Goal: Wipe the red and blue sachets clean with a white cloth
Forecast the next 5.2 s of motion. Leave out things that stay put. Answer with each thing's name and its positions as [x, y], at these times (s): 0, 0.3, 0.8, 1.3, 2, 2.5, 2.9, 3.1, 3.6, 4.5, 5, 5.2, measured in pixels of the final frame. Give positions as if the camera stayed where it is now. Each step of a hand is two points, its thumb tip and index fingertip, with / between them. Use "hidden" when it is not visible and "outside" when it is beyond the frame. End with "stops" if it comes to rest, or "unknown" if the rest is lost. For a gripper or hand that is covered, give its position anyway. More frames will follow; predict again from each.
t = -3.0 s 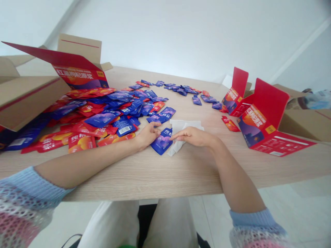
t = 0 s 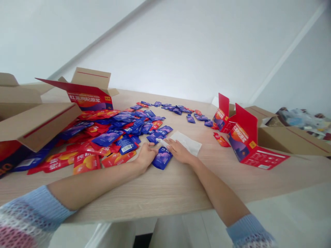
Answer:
white cloth: [184, 143] [189, 139] [179, 144] [189, 139] [176, 145] [192, 141] [179, 147] [176, 145] [185, 143] [182, 144] [190, 141] [194, 143]
blue sachet: hidden [162, 154] [161, 161] [163, 152] [160, 159] [163, 153] [161, 156] [160, 157] [161, 152] [162, 153] [163, 149] [160, 151]
right hand: [167, 147]/[163, 139] [180, 136]/[176, 131] [160, 152]/[157, 141] [181, 134]/[179, 140] [160, 155]/[153, 144] [178, 138]/[175, 138] [166, 147]/[160, 145] [163, 155]/[156, 148] [168, 147]/[162, 139] [167, 149]/[160, 140] [173, 144]/[169, 135] [177, 142]/[174, 137]

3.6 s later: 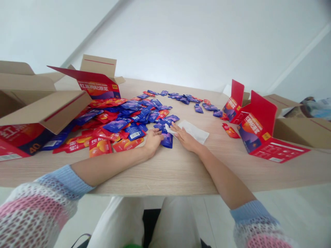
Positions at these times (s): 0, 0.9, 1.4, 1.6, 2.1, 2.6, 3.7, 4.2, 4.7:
white cloth: [191, 132] [188, 132] [197, 131] [200, 133] [200, 130] [198, 133] [201, 131] [190, 139] [193, 140]
blue sachet: [167, 140] [167, 141] [169, 137] [166, 138] [119, 87] hidden [107, 101] stops
blue sachet: [162, 125] [162, 125] [162, 125] [162, 125] [162, 125] [162, 125] [172, 133] [168, 145] [170, 144]
left hand: [164, 137]/[160, 129] [165, 138]/[159, 126] [167, 137]/[163, 127] [166, 132]/[161, 126] [124, 86]/[121, 82] [120, 98]/[116, 99] [167, 141]/[169, 139] [172, 152]/[162, 126] [172, 152]/[161, 125]
right hand: [174, 135]/[168, 127] [173, 137]/[166, 128] [179, 132]/[175, 124] [183, 131]/[180, 126] [182, 133]/[181, 128] [180, 137]/[182, 129] [189, 131]/[191, 130] [168, 145]/[166, 140] unknown

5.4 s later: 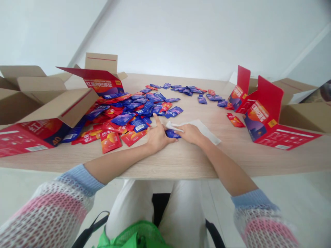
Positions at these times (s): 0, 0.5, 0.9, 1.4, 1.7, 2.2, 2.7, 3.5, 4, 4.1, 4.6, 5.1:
white cloth: [199, 130] [197, 136] [215, 134] [194, 133] [205, 134] [197, 129] [202, 133] [190, 126] [209, 129] [215, 129] [194, 126] [205, 127]
blue sachet: [173, 134] [174, 132] [179, 133] [171, 135] [179, 132] [171, 133] [174, 131] [169, 136] [177, 133] [178, 131] [170, 131] [173, 129]
left hand: [176, 139]/[156, 113] [176, 138]/[156, 112] [177, 141]/[156, 114] [176, 139]/[157, 113] [177, 139]/[158, 113] [177, 138]/[158, 114] [177, 139]/[162, 114] [177, 138]/[161, 115] [178, 139]/[171, 120] [178, 139]/[168, 117] [177, 137]/[163, 114] [177, 138]/[165, 116]
right hand: [177, 130]/[177, 129] [181, 137]/[187, 141] [192, 123]/[194, 126] [171, 134]/[177, 138] [185, 125]/[189, 129] [176, 130]/[178, 131] [187, 131]/[186, 131] [173, 137]/[172, 136] [188, 129]/[188, 128] [193, 125]/[193, 123] [175, 132]/[173, 131] [189, 131]/[186, 129]

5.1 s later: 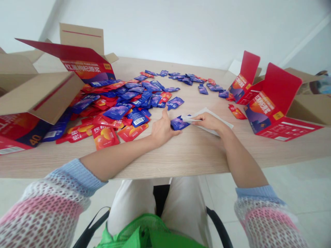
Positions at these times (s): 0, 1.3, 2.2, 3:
white cloth: [209, 120] [197, 116] [208, 114] [186, 116]
left hand: [180, 132]/[167, 108] [177, 129]/[166, 108] [174, 127]/[162, 108] [175, 128]/[162, 103]
right hand: [192, 124]/[188, 122] [182, 116]/[180, 117] [193, 110]/[189, 112] [180, 126]/[179, 133]

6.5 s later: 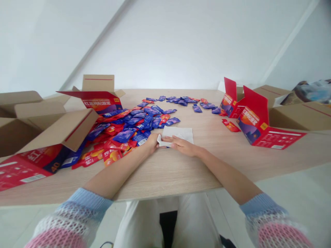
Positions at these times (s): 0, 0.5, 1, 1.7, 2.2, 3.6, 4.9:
white cloth: [176, 135] [190, 130] [179, 133] [193, 129] [198, 128] [196, 129] [198, 140]
blue sachet: hidden [173, 139] [172, 139] [171, 138] [176, 130] hidden hidden
red sachet: [231, 125] [231, 125] [231, 125] [231, 125] [231, 125] [231, 125] [193, 127]
right hand: [171, 146]/[161, 140] [178, 136]/[173, 132] [171, 143]/[163, 136] [187, 133]/[186, 134] [187, 140]/[184, 129] [187, 135]/[183, 127] [199, 132]/[202, 135]

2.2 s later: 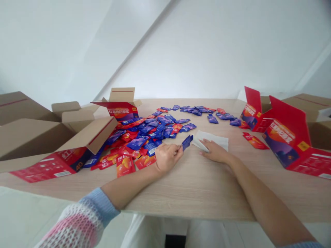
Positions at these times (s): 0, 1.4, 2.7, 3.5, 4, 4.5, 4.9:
white cloth: [212, 141] [210, 143] [213, 156] [218, 137] [224, 133] [202, 160] [201, 159]
red sachet: [254, 141] [254, 141] [207, 140] [198, 158] [186, 150] [188, 160] [189, 159]
left hand: [181, 149]/[180, 153] [149, 130]/[150, 124] [164, 147]/[169, 148] [184, 157]/[193, 153] [190, 151]/[182, 140] [190, 171]/[193, 147] [189, 170]/[190, 144]
right hand: [200, 154]/[197, 141] [200, 148]/[196, 139] [214, 147]/[217, 150] [233, 125]/[227, 125] [233, 127]/[231, 126] [196, 146]/[197, 143] [191, 147]/[193, 147]

